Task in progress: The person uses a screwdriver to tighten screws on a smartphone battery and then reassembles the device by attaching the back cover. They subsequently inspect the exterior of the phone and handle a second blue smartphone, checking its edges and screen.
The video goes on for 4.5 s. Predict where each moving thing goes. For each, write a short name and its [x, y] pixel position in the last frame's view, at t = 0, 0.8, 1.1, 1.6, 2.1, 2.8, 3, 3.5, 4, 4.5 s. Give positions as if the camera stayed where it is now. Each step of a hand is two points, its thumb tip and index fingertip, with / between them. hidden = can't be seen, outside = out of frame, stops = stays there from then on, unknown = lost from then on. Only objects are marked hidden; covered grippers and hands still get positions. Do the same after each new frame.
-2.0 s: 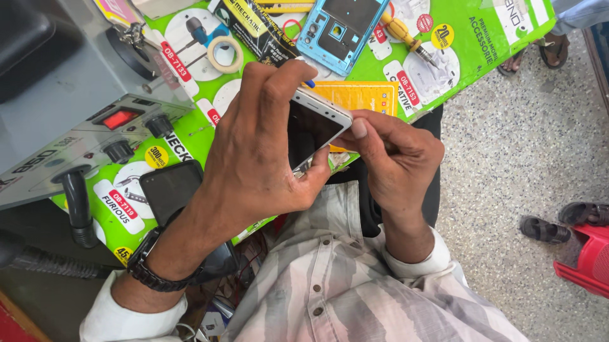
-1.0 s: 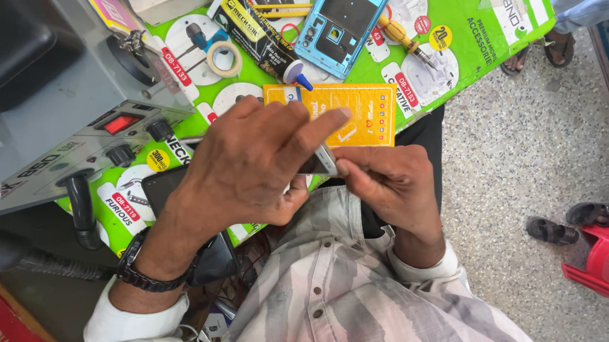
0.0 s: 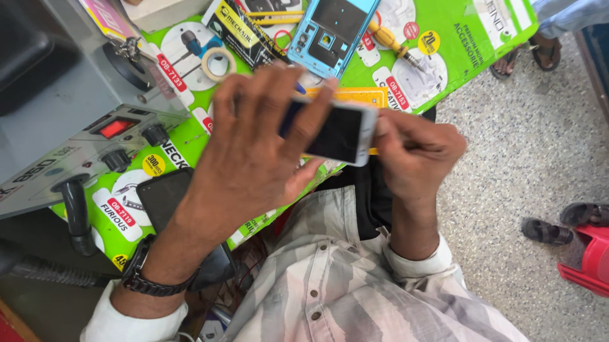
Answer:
white-front smartphone: [319, 128] [224, 85] [219, 86] [233, 83] [234, 83] [273, 105] [282, 104] [308, 124] [301, 121] [246, 76]
left hand: [313, 162]/[330, 84] [267, 89]/[152, 31] [270, 95]/[153, 40] [276, 100]/[162, 16] [280, 99]/[163, 35] [311, 134]/[237, 40] [313, 137]/[252, 42] [318, 172]/[318, 59] [297, 170]/[322, 72] [277, 108]/outside
right hand: [381, 119]/[379, 111] [311, 142]/[312, 126] [308, 135]/[304, 130] [323, 137]/[318, 123] [323, 138]/[320, 122] [320, 118]/[309, 101] [321, 119]/[315, 104] [352, 102]/[348, 75] [348, 108]/[343, 93] [347, 103]/[331, 94]

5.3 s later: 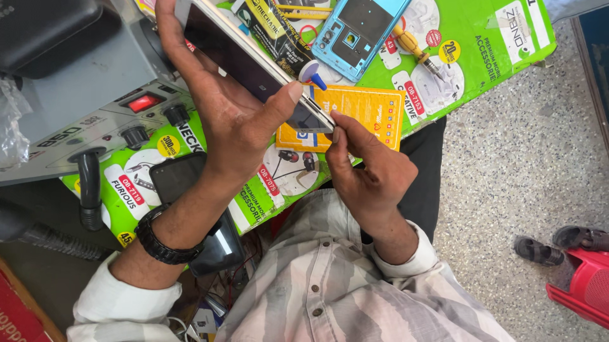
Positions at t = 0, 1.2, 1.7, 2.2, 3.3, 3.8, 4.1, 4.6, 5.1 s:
white-front smartphone: [255, 68] [254, 95] [263, 97] [275, 94] [265, 99] [265, 103] [268, 105] [259, 104] [261, 104]
gold phone back cover: [262, 62] [311, 70] [345, 66] [485, 49] [493, 39] [462, 28] stops
blue phone back cover: [359, 32] [359, 32] [359, 32] [359, 32] [359, 32] [359, 32] [359, 32] [333, 42] [360, 65]
left hand: [295, 89]/[175, 11] [250, 105]/[260, 53] [244, 89]/[280, 58] [258, 82]/[298, 41] [248, 68]/[253, 16] [250, 68]/[259, 20] [249, 62]/[302, 64] [249, 65]/[275, 54] [254, 82]/[282, 51]
right hand: [335, 130]/[341, 113] [354, 123]/[356, 97] [403, 103]/[395, 83] [512, 80]/[518, 68] [532, 65]/[552, 53] [525, 60]/[539, 37] [478, 36]/[483, 24] [423, 20]/[415, 13] [434, 75]/[441, 61]

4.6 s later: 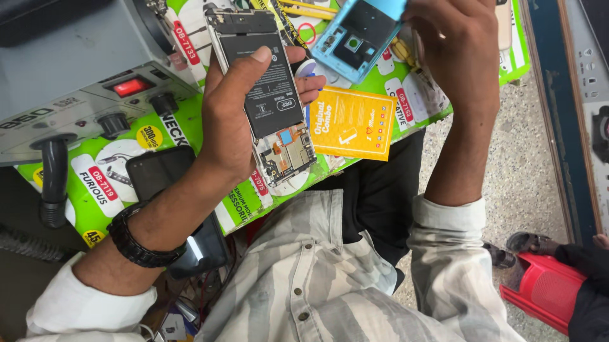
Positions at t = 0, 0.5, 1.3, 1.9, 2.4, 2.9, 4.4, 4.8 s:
white-front smartphone: [262, 95] [264, 96] [296, 152] [286, 29] [256, 75] [260, 89] [266, 59] [277, 70]
blue phone back cover: [360, 33] [382, 59] [335, 162] [328, 69] [273, 84] [262, 82] [273, 69] [275, 72]
yellow Original Combo packet: [343, 123] [343, 123] [324, 114] [339, 213] hidden hidden hidden hidden
left hand: [257, 52]/[280, 44] [259, 71]/[287, 41] [311, 104]/[324, 134] [288, 81]/[287, 6] [288, 75]/[302, 43] [215, 41]/[274, 27] [283, 111]/[284, 26] [291, 106]/[282, 12]
right hand: [420, 24]/[416, 15] [432, 78]/[437, 65] [368, 129]/[367, 122] [373, 72]/[354, 75] [319, 125]/[337, 94] [289, 162]/[305, 110] [298, 152]/[321, 111] [300, 147]/[319, 112]

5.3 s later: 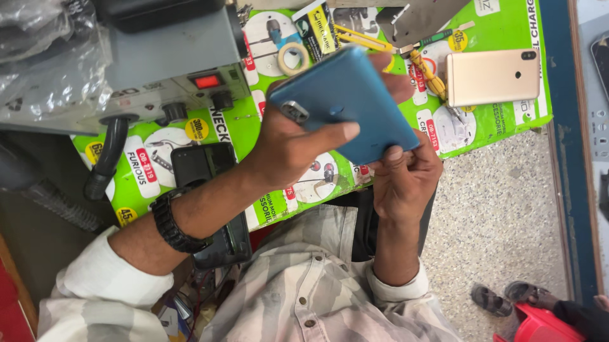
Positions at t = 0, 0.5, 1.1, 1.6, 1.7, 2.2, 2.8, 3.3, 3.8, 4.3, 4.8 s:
white-front smartphone: [341, 103] [348, 116] [340, 141] [330, 126] [330, 127] [336, 136] [345, 139] [344, 143] [336, 157] [332, 162] [335, 165]
blue phone back cover: [344, 105] [353, 119] [345, 144] [335, 128] [335, 130] [353, 128] [359, 134] [370, 142] [368, 149] [366, 155] [363, 162]
left hand: [355, 123]/[369, 60] [337, 81]/[347, 73] [312, 57]/[313, 99] [340, 77]/[324, 102] [343, 82]/[329, 99] [372, 108]/[355, 97] [383, 119]/[360, 100] [379, 109]/[360, 84] [343, 77]/[369, 95] [365, 117]/[362, 105] [365, 135]/[363, 114]
right hand: [395, 144]/[398, 128] [392, 151]/[400, 134] [382, 162]/[338, 132] [339, 155]/[349, 130] [342, 154]/[349, 131] [358, 163]/[339, 130] [377, 158]/[362, 136] [389, 139]/[352, 117] [390, 143]/[335, 136] [376, 152]/[313, 146] [382, 162]/[329, 142]

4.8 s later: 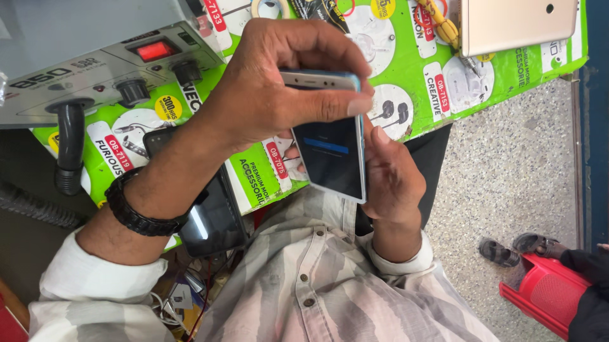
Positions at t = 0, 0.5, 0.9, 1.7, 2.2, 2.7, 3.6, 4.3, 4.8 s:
left hand: [360, 101]/[357, 74] [370, 119]/[358, 100] [368, 116]/[361, 98] [360, 110]/[355, 96] [356, 99]/[352, 85] [351, 99]/[347, 84] [354, 101]/[348, 88] [348, 96]/[342, 86] [359, 99]/[351, 87]
right hand: [382, 131]/[321, 109] [385, 131]/[358, 103] [381, 129]/[359, 104] [377, 136]/[362, 100] [365, 147]/[310, 127] [370, 147]/[323, 128] [370, 150]/[320, 132] [372, 144]/[349, 128] [371, 178]/[325, 142]

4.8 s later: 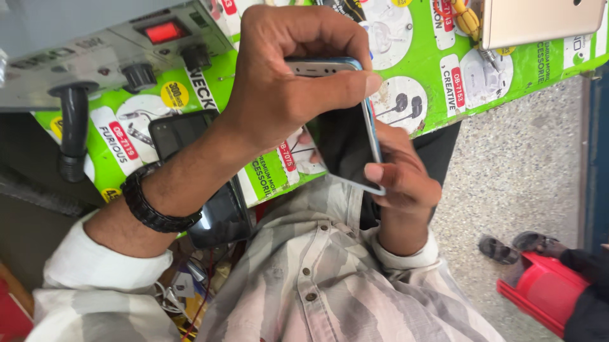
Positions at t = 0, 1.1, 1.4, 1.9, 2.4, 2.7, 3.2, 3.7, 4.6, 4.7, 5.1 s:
white-front smartphone: [338, 128] [411, 129] [378, 124] [368, 133] [358, 125] [373, 124] [377, 142] [365, 141] [360, 140] [358, 142] [363, 150]
blue phone back cover: [368, 119] [414, 127] [404, 114] [400, 116] [390, 115] [390, 111] [386, 129] [382, 127] [378, 127] [374, 129] [376, 140]
left hand: [370, 87]/[362, 74] [407, 114]/[416, 76] [410, 107]/[411, 63] [407, 82]/[412, 54] [390, 81]/[397, 68] [411, 128]/[419, 102] [413, 145]/[418, 127] [408, 141]/[415, 122] [404, 142]/[408, 125] [404, 145]/[408, 128] [400, 160]/[404, 139]
right hand: [379, 172]/[331, 132] [455, 140]/[398, 91] [422, 132]/[351, 117] [415, 124]/[329, 123] [382, 157]/[358, 126] [386, 144]/[400, 125] [413, 148]/[363, 138] [396, 145]/[354, 152] [399, 154]/[358, 151] [398, 159]/[363, 149] [395, 176]/[356, 158]

